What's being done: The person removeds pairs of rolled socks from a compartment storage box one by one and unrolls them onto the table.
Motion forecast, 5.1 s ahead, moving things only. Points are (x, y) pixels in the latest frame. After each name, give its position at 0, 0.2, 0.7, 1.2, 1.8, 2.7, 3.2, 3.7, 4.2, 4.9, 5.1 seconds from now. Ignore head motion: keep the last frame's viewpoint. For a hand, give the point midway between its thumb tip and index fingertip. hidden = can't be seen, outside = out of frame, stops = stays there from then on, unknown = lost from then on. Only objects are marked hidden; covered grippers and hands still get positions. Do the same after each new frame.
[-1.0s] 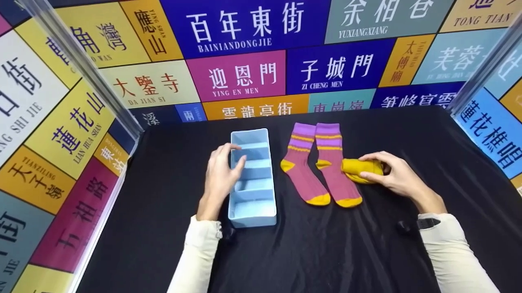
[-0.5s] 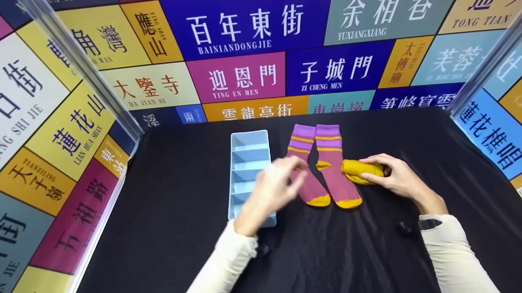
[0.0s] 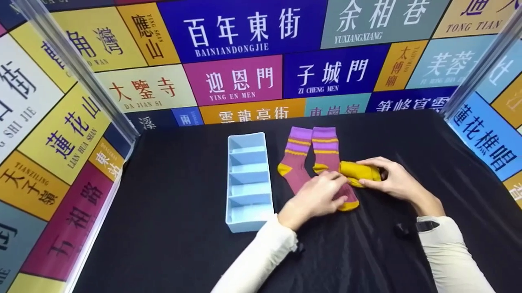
pair of yellow socks with striped black cuffs: (359, 173) (360, 172) (361, 174) (362, 177) (366, 179) (367, 180) (365, 178) stops
left hand: (352, 186) (360, 188) (363, 192) (366, 194) (370, 195) (372, 204) (371, 205) stops
right hand: (364, 169) (365, 168) (366, 169) (368, 169) (370, 169) (377, 161) (374, 162) (375, 159) (372, 151) (367, 144) (368, 145)

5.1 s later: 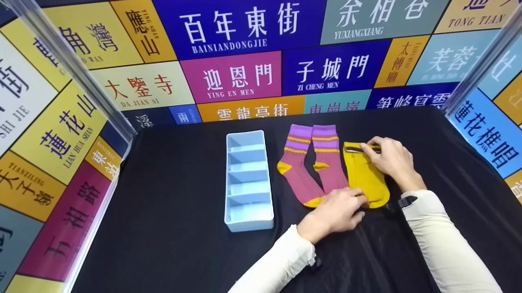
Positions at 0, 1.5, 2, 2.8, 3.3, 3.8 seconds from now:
pair of yellow socks with striped black cuffs: (365, 173) (365, 171) (365, 168) (366, 167) (371, 167) (377, 167)
left hand: (371, 206) (369, 207) (369, 206) (375, 204) (381, 203) (387, 212)
right hand: (369, 143) (369, 142) (369, 137) (378, 138) (385, 139) (397, 142)

